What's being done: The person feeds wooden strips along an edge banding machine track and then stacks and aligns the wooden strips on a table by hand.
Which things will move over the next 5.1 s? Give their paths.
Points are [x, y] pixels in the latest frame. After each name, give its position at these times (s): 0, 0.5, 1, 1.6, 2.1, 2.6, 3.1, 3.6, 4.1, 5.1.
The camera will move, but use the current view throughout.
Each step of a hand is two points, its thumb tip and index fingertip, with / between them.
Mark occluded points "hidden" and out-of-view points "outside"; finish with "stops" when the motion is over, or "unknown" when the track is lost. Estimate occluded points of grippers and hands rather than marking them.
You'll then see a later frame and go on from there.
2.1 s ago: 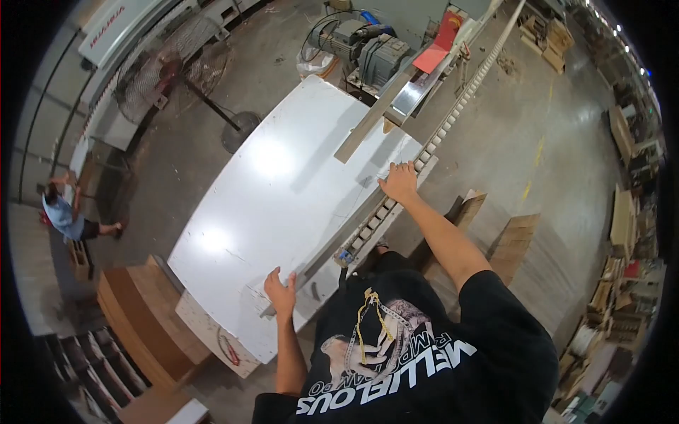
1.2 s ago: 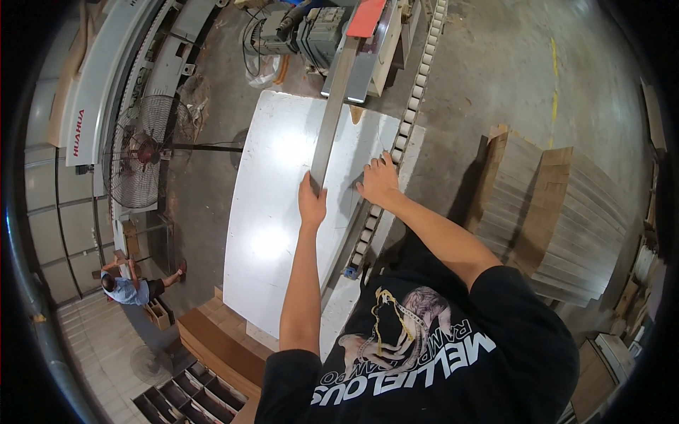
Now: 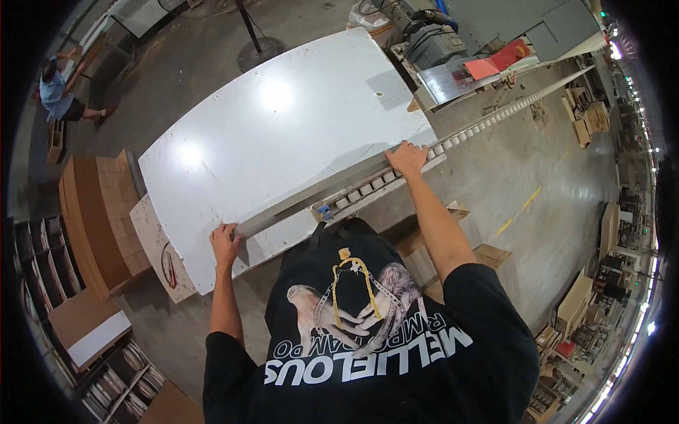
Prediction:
stack of grey wooden strips: [321, 198] [307, 204] [304, 200] [301, 204] [305, 192] stops
long grey wooden strip: [318, 189] [305, 195] [299, 193] [292, 200] [288, 201] [288, 201] [288, 201] [288, 201] [288, 201] hidden
left hand: [242, 239]/[236, 226] [210, 249]/[197, 245] [211, 248]/[204, 243] [203, 251]/[196, 248] [211, 218]/[206, 214] [215, 206]/[213, 200] [221, 205]/[217, 201] [214, 212]/[207, 206] [203, 216]/[197, 209] [237, 185]/[237, 178]
right hand: [387, 152]/[405, 146] [387, 156]/[395, 150] [391, 155]/[397, 152] [393, 151]/[399, 146] [395, 144]/[398, 139] [375, 276]/[370, 278] [398, 419]/[406, 397] [326, 405]/[371, 389] outside [326, 309]/[304, 281]

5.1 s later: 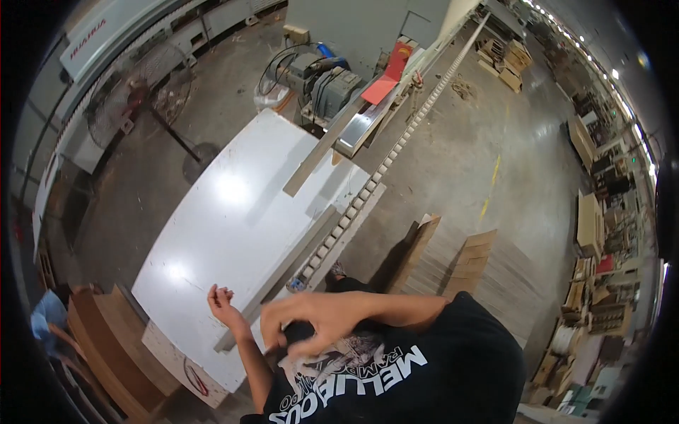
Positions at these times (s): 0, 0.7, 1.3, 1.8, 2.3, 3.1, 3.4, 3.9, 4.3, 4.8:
long grey wooden strip: [334, 132] [354, 113] [304, 175] [278, 225] [269, 271] [276, 281] [275, 283] [269, 287] stops
left hand: [218, 291]/[216, 285] [304, 188]/[288, 165] [256, 267]/[248, 260] [228, 291]/[225, 298] [227, 319]/[222, 320] [239, 339]/[226, 329] [253, 324]/[238, 314] [264, 306]/[251, 295] stops
right hand: [297, 362]/[274, 347] [319, 272]/[314, 258] [315, 261]/[308, 248] [296, 259]/[299, 238] [301, 252]/[309, 233] [301, 252]/[308, 231] [300, 254]/[308, 230] [302, 254]/[307, 229] stops

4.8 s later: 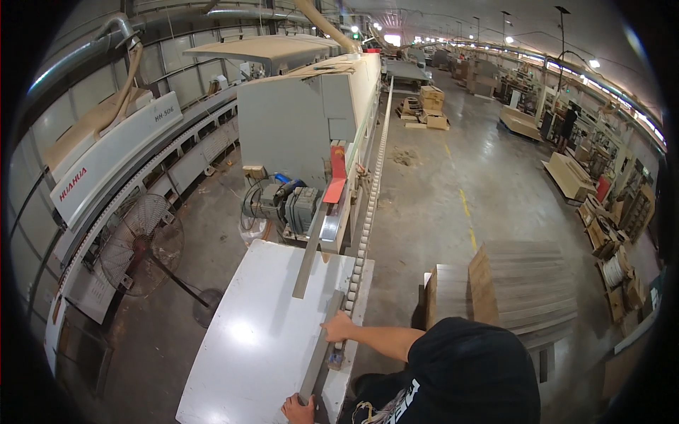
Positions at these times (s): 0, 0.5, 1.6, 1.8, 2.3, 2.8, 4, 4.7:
long grey wooden strip: [314, 238] [314, 238] [314, 238] [314, 238] [314, 238] [314, 238] [314, 238] [305, 252]
left hand: [312, 397]/[300, 395] [317, 409]/[298, 408] [374, 423]/outside [369, 418]/[360, 421] [352, 418]/[344, 418] [313, 416]/[289, 410] [261, 423]/outside [302, 340]/[292, 337]

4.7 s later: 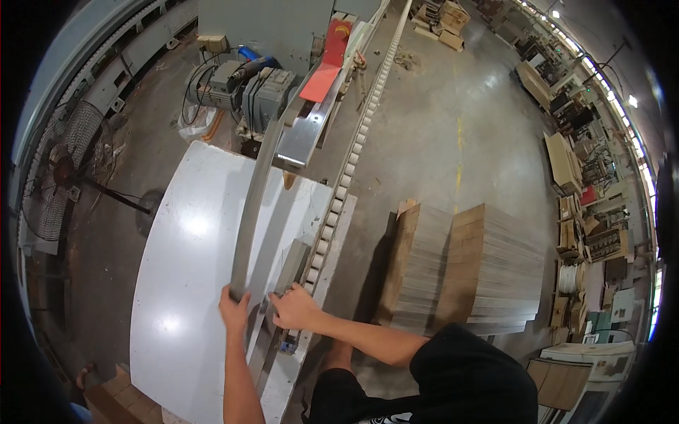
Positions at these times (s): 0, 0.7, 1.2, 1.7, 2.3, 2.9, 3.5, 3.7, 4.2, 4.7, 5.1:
long grey wooden strip: [253, 201] [262, 328] [264, 338] [265, 337] hidden hidden hidden hidden hidden hidden hidden
long grey wooden strip: hidden [273, 156] [273, 156] [273, 156] [251, 221] [240, 334] [245, 349] [245, 352] [240, 366] [239, 370] [237, 380]
left hand: [248, 294]/[236, 287] [243, 365]/[238, 364] [269, 365]/[247, 360] [255, 357]/[241, 352] [247, 266]/[246, 260] [230, 414]/[223, 408] [230, 412]/[232, 412] [228, 404]/[230, 403] [227, 406]/[224, 409] stops
right hand: [278, 316]/[275, 293] [280, 310]/[279, 288] [278, 305]/[273, 283] [279, 310]/[275, 291] [281, 309]/[275, 293] [280, 305]/[277, 293] [274, 304]/[275, 292] [276, 297]/[279, 287] [275, 294]/[279, 284] [275, 292]/[280, 283] [276, 289]/[284, 282]

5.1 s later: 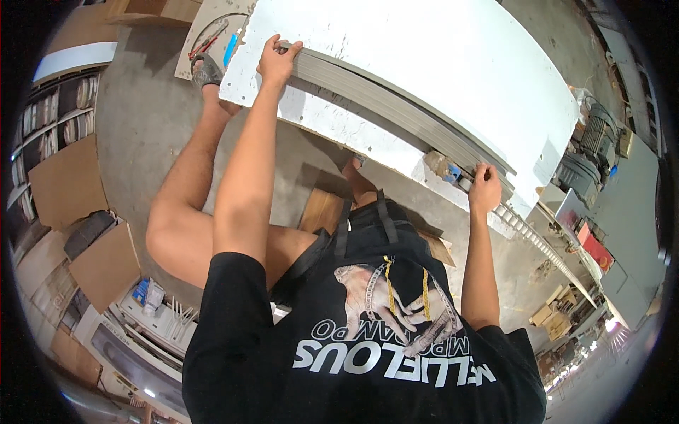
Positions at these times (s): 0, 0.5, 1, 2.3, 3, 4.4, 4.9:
stack of grey wooden strips: [403, 114] [403, 114] [405, 126] [411, 111] [412, 114] [418, 122] [418, 122]
long grey wooden strip: [410, 95] [419, 104] [426, 114] hidden hidden hidden hidden
left hand: [301, 44]/[276, 36] [295, 49]/[273, 39] [280, 51]/[265, 39] [283, 38]/[279, 34] [292, 33]/[277, 35] [333, 43]/[328, 35] [333, 48]/[328, 42]
right hand: [482, 163]/[480, 168] [479, 162]/[477, 165] [473, 159]/[472, 160] [498, 155]/[496, 166] [495, 164]/[500, 172] [489, 170]/[488, 171] [487, 169]/[486, 171]

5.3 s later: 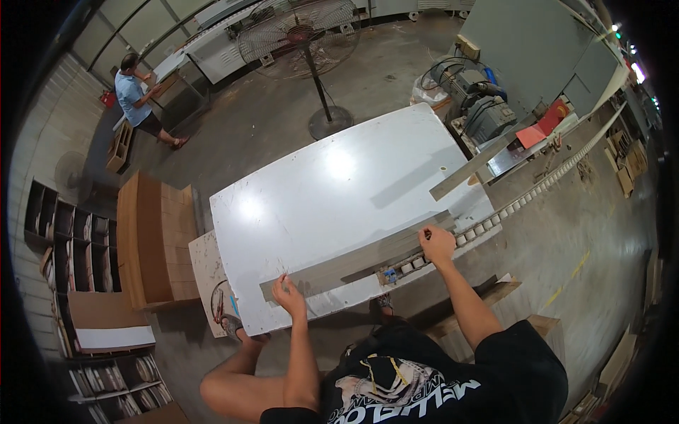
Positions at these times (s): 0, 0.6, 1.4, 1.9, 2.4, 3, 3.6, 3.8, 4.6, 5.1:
long grey wooden strip: [477, 162] [477, 162] [477, 162] [464, 133] [469, 127] [408, 173] [383, 189] [376, 193] [323, 229] [301, 229]
left hand: [287, 278]/[284, 276] [220, 283]/[230, 275] [224, 298]/[234, 291] [286, 304]/[293, 298] [285, 304]/[290, 299] [285, 298]/[293, 290] [250, 316]/[259, 306] [221, 318]/[232, 306] [228, 296]/[224, 289] [269, 307]/[266, 297]
right hand: [422, 232]/[425, 234] [424, 231]/[428, 231] [425, 230]/[431, 231] [444, 175]/[452, 161] [418, 182]/[432, 168] [367, 216]/[382, 205] [359, 231]/[363, 224] [356, 228]/[358, 227] [315, 262]/[308, 255] [326, 269]/[325, 254]

